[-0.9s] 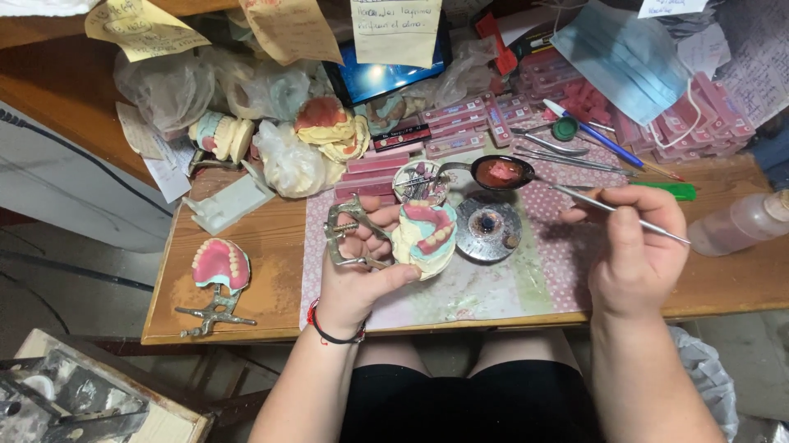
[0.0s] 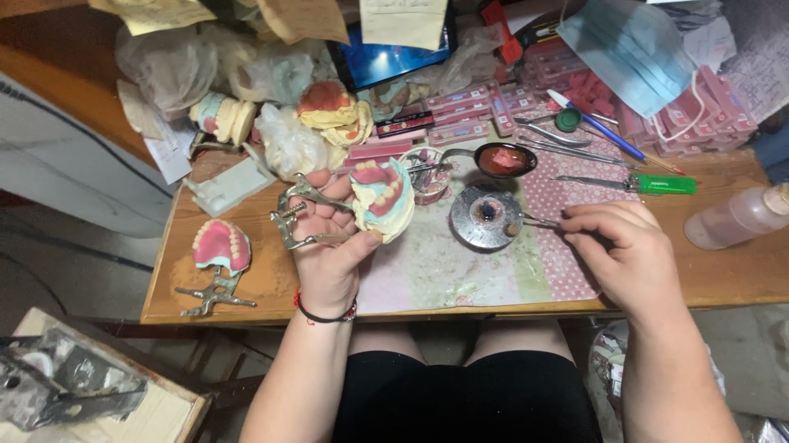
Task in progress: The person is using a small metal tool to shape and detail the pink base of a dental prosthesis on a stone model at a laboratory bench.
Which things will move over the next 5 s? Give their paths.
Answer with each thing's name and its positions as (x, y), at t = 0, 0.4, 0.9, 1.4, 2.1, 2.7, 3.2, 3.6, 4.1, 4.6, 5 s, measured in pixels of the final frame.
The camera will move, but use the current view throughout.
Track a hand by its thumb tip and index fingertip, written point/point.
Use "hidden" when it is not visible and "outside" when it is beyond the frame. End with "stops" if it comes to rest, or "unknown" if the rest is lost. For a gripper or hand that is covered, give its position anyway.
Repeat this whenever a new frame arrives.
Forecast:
lower denture on stone model with metal articulator frame: (366, 206) (314, 228) (319, 229) (340, 226) (337, 233) (344, 232) (351, 242) (353, 251) (371, 278) (384, 257) (384, 256)
left hand: (376, 237)/(327, 177) (319, 253)/(282, 211) (333, 254)/(289, 208) (347, 257)/(308, 205) (347, 263)/(304, 213) (352, 266)/(309, 211) (366, 272)/(320, 216) (367, 284)/(326, 220) (358, 324)/(356, 211) (369, 290)/(349, 213) (363, 277)/(326, 200)
right hand: (571, 233)/(564, 230) (412, 367)/(401, 329) (383, 327)/(409, 252) (586, 316)/(654, 270) (468, 369)/(472, 307) (725, 308)/outside outside (544, 323)/(572, 307) (389, 330)/(382, 230) (391, 319)/(401, 237) (383, 303)/(406, 243)

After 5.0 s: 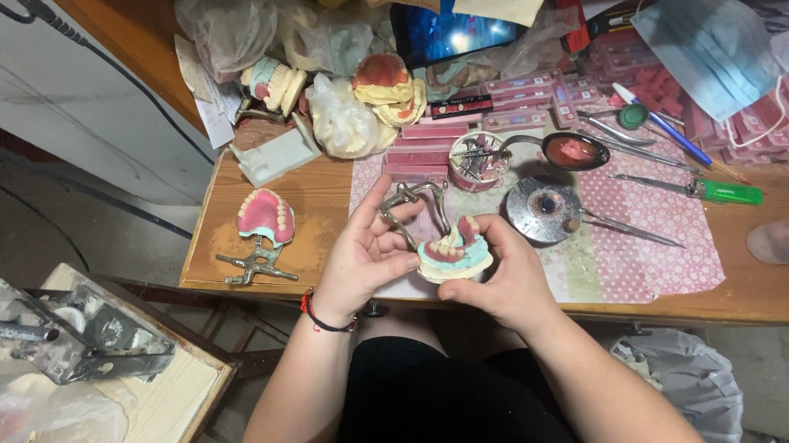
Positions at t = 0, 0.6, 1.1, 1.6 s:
right hand: (439, 294)/(465, 233) (434, 293)/(465, 235) (433, 292)/(464, 235) (431, 282)/(456, 206)

